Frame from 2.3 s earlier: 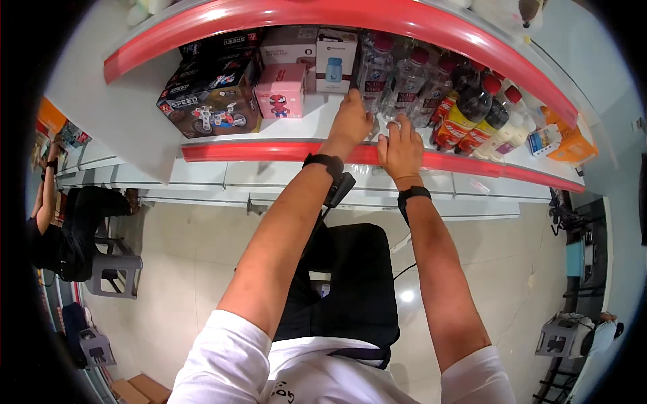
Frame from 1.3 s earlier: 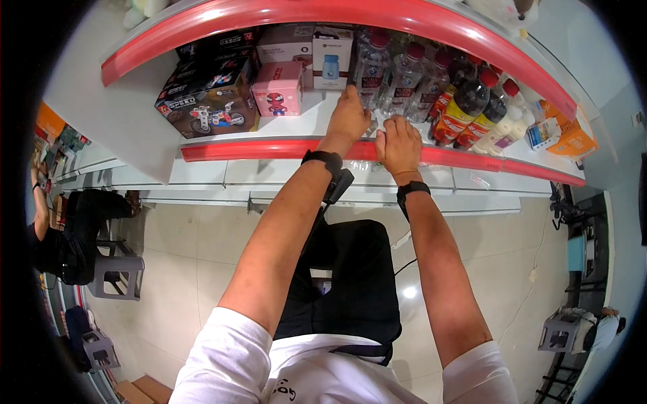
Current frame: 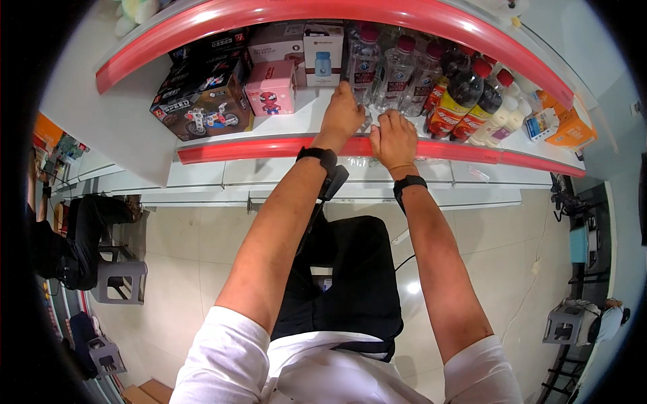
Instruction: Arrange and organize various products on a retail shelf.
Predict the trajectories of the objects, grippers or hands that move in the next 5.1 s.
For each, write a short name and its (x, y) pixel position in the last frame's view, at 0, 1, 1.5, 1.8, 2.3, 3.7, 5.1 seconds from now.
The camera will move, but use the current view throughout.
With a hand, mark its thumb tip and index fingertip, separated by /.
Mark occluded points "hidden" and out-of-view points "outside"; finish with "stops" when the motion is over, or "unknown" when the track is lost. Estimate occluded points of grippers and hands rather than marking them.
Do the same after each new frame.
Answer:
clear soda water bottle with magenta cap: (363, 66) (363, 66) (363, 66) (363, 66) (361, 68) (325, 59) (302, 60)
left hand: (360, 105)/(346, 86) (361, 106)/(348, 87) (361, 104)/(347, 85) (359, 105)/(346, 88) (357, 103)/(344, 87) (344, 108)/(354, 91) (346, 106)/(344, 92)

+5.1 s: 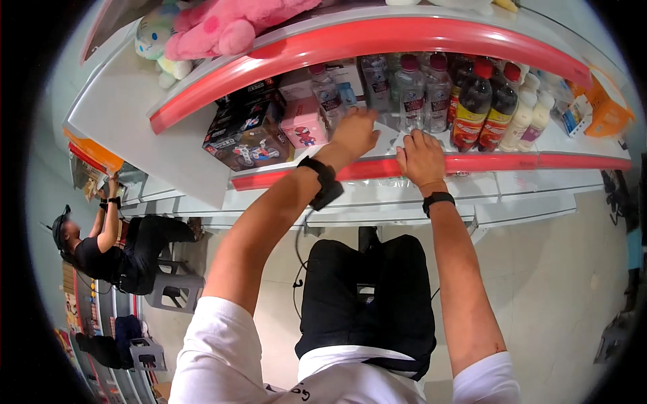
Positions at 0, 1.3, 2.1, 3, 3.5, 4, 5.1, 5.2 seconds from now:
clear soda water bottle with magenta cap: (409, 94) (363, 94) (345, 95) stops
clear soda water bottle with magenta cap: (437, 95) (437, 95) (437, 95) (437, 95) (437, 95) (437, 95) (410, 102) (392, 108)
clear soda water bottle with magenta cap: (376, 82) (376, 82) (376, 82) (377, 86) (369, 114) (327, 112) stops
left hand: (375, 131)/(372, 117) (363, 112)/(351, 106) (372, 125)/(371, 122) (378, 45)/(373, 31) (354, 88)/(355, 72) (314, 91)/(315, 74) (370, 268)/(367, 259) (368, 264)/(367, 257)
right hand: (398, 146)/(407, 140) (398, 146)/(406, 138) (397, 148)/(404, 141) (400, 147)/(408, 140) (400, 147)/(408, 140) (398, 147)/(407, 140) (401, 80)/(407, 63) (390, 79)/(396, 63)

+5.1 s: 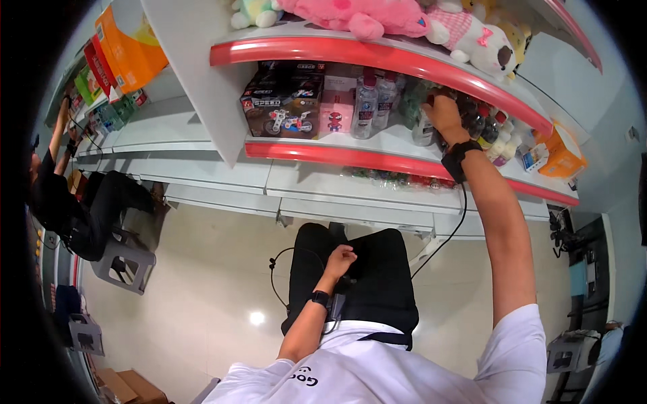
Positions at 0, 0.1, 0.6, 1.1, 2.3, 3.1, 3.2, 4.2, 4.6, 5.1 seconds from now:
clear soda water bottle with magenta cap: (426, 121) (413, 121) (387, 114) stops
clear soda water bottle with magenta cap: hidden hidden hidden hidden hidden (416, 125) (414, 125) (331, 112) stops
right hand: (423, 103)/(430, 93) (417, 100)/(423, 90) (387, 92)/(391, 76) (387, 128)/(395, 118) (399, 66)/(396, 57) (418, 101)/(422, 91) (414, 103)/(417, 92) (328, 93)/(331, 76) (418, 93)/(418, 85) (395, 59)/(394, 55)

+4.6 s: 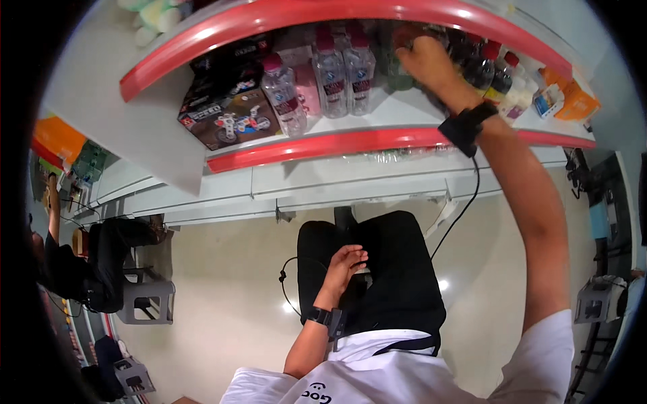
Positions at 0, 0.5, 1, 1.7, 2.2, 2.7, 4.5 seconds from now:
clear soda water bottle with magenta cap: hidden hidden hidden (399, 85) (332, 102) (318, 95) (308, 93)
left hand: (356, 251)/(359, 245) (366, 249)/(368, 244) (366, 248)/(368, 243) (364, 244)/(366, 241) (364, 243)/(366, 241) (367, 241)/(369, 239) (308, 128)/(305, 142)
right hand: (394, 45)/(391, 35) (356, 11)/(353, 7) (358, 7)/outside (392, 56)/(395, 47) (329, 70)/(335, 59) (307, 70)/(315, 57) (397, 129)/(408, 119)

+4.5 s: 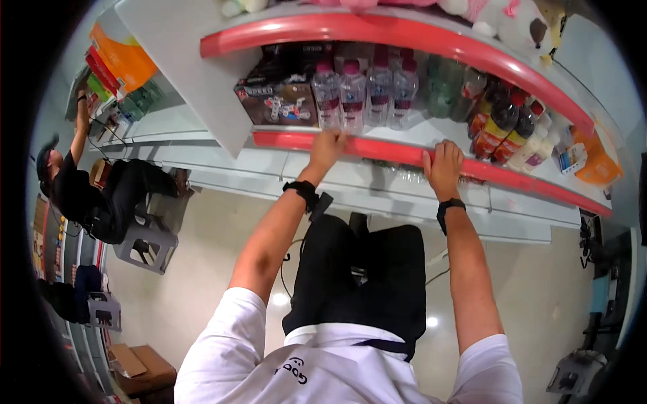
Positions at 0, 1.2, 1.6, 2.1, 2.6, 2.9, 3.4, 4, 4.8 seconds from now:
left hand: (345, 129)/(340, 141) (317, 147)/(311, 128) (319, 147)/(312, 127) (323, 147)/(315, 127) (320, 149)/(312, 128) (321, 149)/(314, 128) (323, 150)/(314, 128) (323, 150)/(315, 128) (315, 151)/(312, 129)
right hand: (425, 150)/(436, 143) (435, 138)/(441, 136) (436, 139)/(442, 143) (438, 139)/(443, 142) (436, 138)/(440, 141) (433, 137)/(441, 142) (433, 164)/(439, 145) (439, 157)/(438, 143) (436, 157)/(437, 144)

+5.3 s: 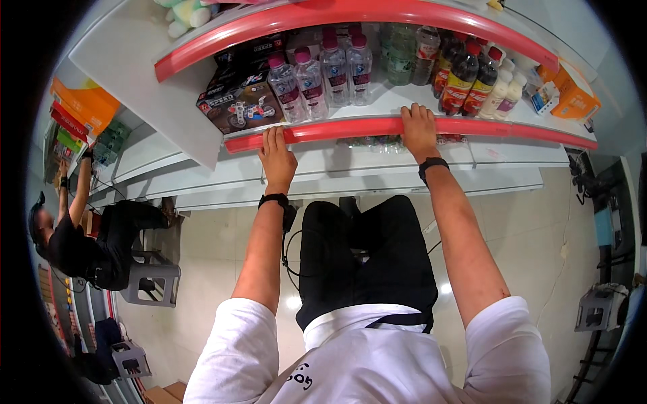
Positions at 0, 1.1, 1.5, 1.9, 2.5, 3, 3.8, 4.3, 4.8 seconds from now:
left hand: (283, 148)/(279, 125) (289, 145)/(280, 124) (287, 146)/(280, 123) (285, 144)/(279, 121) (283, 138)/(279, 119) (284, 139)/(280, 122) (289, 141)/(280, 123) (304, 148)/(299, 123) (327, 141)/(324, 120)

